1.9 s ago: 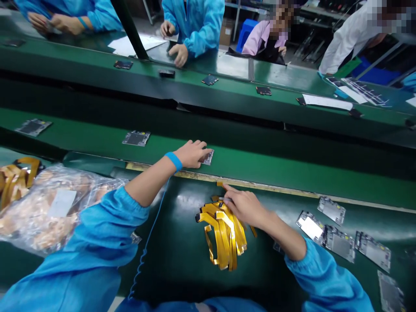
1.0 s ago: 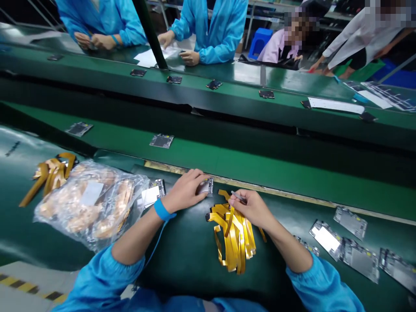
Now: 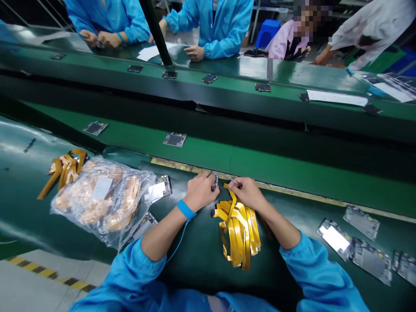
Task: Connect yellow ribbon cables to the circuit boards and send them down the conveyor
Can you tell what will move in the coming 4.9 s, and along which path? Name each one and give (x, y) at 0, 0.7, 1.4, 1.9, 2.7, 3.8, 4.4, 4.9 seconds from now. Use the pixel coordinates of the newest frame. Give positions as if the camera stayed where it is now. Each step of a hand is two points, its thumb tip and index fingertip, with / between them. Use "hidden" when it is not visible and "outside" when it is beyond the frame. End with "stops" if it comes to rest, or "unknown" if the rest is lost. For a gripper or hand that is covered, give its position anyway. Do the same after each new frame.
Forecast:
gray circuit board: (211, 180) (207, 181) (205, 182) (204, 182) (204, 182) (198, 186) (223, 171) (279, 143)
gray circuit board: (175, 139) (175, 139) (175, 139) (175, 139) (175, 139) (175, 139) (175, 139) (222, 146)
yellow ribbon cable: (232, 202) (228, 202) (227, 202) (227, 201) (226, 200) (224, 202) (246, 186) (303, 156)
left hand: (216, 186)/(212, 186) (211, 196)/(214, 191) (212, 201)/(216, 192) (212, 201)/(216, 192) (218, 202)/(220, 189) (218, 200)/(217, 187) (213, 177)/(225, 166) (215, 152)/(225, 140)
right hand: (229, 186)/(229, 191) (225, 186)/(224, 190) (225, 185)/(225, 190) (225, 184)/(225, 190) (223, 184)/(223, 188) (228, 185)/(229, 187) (260, 183)/(257, 181) (238, 192)/(235, 192)

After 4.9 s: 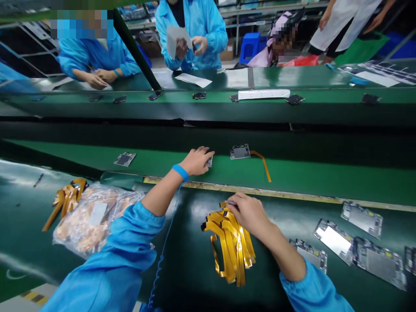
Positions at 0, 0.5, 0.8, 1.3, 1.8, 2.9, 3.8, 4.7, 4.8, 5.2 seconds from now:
gray circuit board: (207, 159) (212, 159) (211, 165) (204, 189) (206, 186) (201, 188) (203, 189) (205, 188) (205, 183) (208, 149)
yellow ribbon cable: hidden hidden hidden (229, 200) (232, 204) (230, 203) (233, 205) (226, 199) (227, 192) (229, 158)
thin gray pry tool: (232, 204) (232, 199) (233, 197) (226, 191) (223, 186) (220, 186) hidden (233, 209) (230, 211) (222, 224)
left hand: (206, 166)/(214, 152) (205, 163)/(217, 153) (204, 171)/(216, 157) (201, 191)/(203, 189) (207, 190)/(207, 191) (206, 206)/(210, 195) (214, 207)/(213, 192) (197, 196)/(209, 184) (197, 189)/(209, 176) (188, 173)/(189, 163)
right hand: (230, 204)/(228, 204) (226, 203)/(224, 202) (230, 199)/(226, 199) (221, 193)/(223, 199) (219, 187)/(218, 192) (215, 190)/(215, 192) (213, 187)/(213, 190) (230, 213)/(229, 214) (229, 216)/(228, 218) (223, 238)/(223, 238)

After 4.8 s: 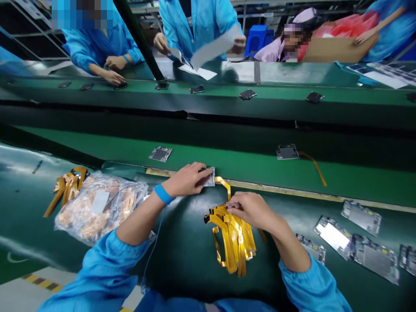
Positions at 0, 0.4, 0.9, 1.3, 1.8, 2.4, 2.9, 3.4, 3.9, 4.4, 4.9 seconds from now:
gray circuit board: (207, 177) (232, 147) stops
gray circuit board: (161, 153) (161, 153) (161, 153) (161, 153) (161, 153) (161, 153) (190, 157) (198, 168) (198, 181) (194, 181) (187, 183)
yellow ribbon cable: (228, 187) (257, 158) stops
yellow ribbon cable: hidden hidden (211, 245) (214, 230) (220, 228) (219, 206) (232, 203) (233, 201) (227, 201) (219, 197) (214, 196)
thin gray pry tool: (233, 205) (224, 217) (211, 236) (218, 225) (215, 211) (221, 203) (232, 198) (236, 195) (227, 190) hidden hidden
left hand: (200, 182)/(213, 170) (191, 166)/(192, 156) (199, 197)/(204, 195) (208, 223)/(211, 225) unknown
right hand: (231, 209)/(230, 212) (225, 231)/(225, 231) (205, 245)/(214, 248) (209, 235)/(223, 237) (210, 217)/(210, 213) (220, 205)/(217, 203) (227, 199)/(223, 201) (229, 196)/(226, 197) (223, 192)/(223, 196) (213, 185)/(212, 188) (209, 186)/(209, 188)

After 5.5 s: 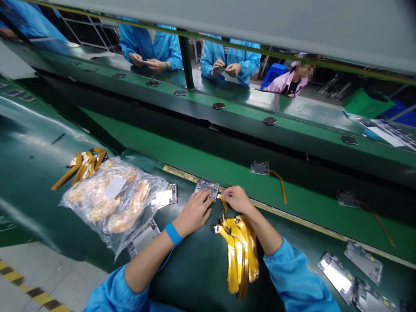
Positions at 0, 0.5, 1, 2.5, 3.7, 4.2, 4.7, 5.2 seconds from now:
gray circuit board: (207, 189) (207, 189) (207, 190) (211, 193) (234, 163) stops
gray circuit board: (164, 197) (164, 197) (164, 197) (164, 197) hidden (169, 194) (173, 195) (202, 199)
yellow ribbon cable: (225, 208) (225, 208) (225, 208) (227, 211) (259, 172) stops
left hand: (208, 208)/(215, 200) (209, 208)/(214, 200) (212, 210)/(217, 198) (206, 204)/(212, 199) (187, 190)/(188, 180) (166, 202)/(176, 186) (172, 201)/(182, 183) (200, 206)/(212, 190)
right hand: (221, 196)/(221, 199) (220, 196)/(219, 199) (221, 196)/(219, 198) (224, 192)/(222, 195) (237, 237)/(236, 236) (239, 233)/(239, 238) (221, 235)/(222, 234) (221, 240)/(224, 237)

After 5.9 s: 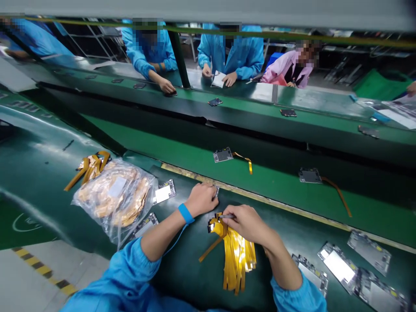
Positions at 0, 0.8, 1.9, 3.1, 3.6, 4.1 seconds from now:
gray circuit board: (212, 192) (203, 192) (200, 192) (204, 193) (209, 164) (217, 163)
yellow ribbon cable: (216, 241) (223, 215) (219, 213) (220, 210) (229, 176) (240, 167)
left hand: (215, 198)/(212, 199) (208, 207)/(214, 201) (211, 214)/(218, 201) (202, 201)/(216, 190) (201, 172)/(212, 160) (171, 188)/(174, 180)
right hand: (226, 220)/(223, 222) (223, 197)/(224, 201) (221, 197)/(222, 200) (231, 206)/(232, 206) (234, 231)/(234, 227) (230, 229)/(232, 233)

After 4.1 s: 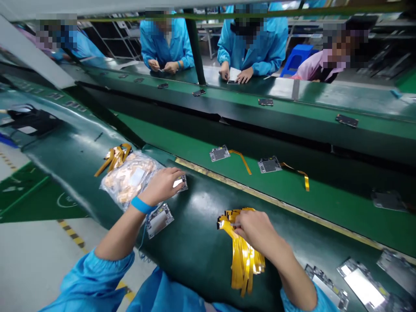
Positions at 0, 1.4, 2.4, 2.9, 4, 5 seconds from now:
gray circuit board: (179, 183) (220, 189) (217, 185) (214, 189) stops
yellow ribbon cable: (229, 229) (239, 222) (239, 215) (238, 210) (235, 210) (235, 209)
left hand: (183, 182)/(186, 174) (221, 194)/(218, 195) (222, 193)/(222, 194) (217, 205)/(223, 200) (217, 208)/(223, 199) (217, 209)/(223, 199)
right hand: (239, 228)/(240, 232) (235, 208)/(234, 210) (233, 197)/(238, 202) (230, 191)/(231, 195) (228, 192)/(228, 195) (227, 191)/(227, 195)

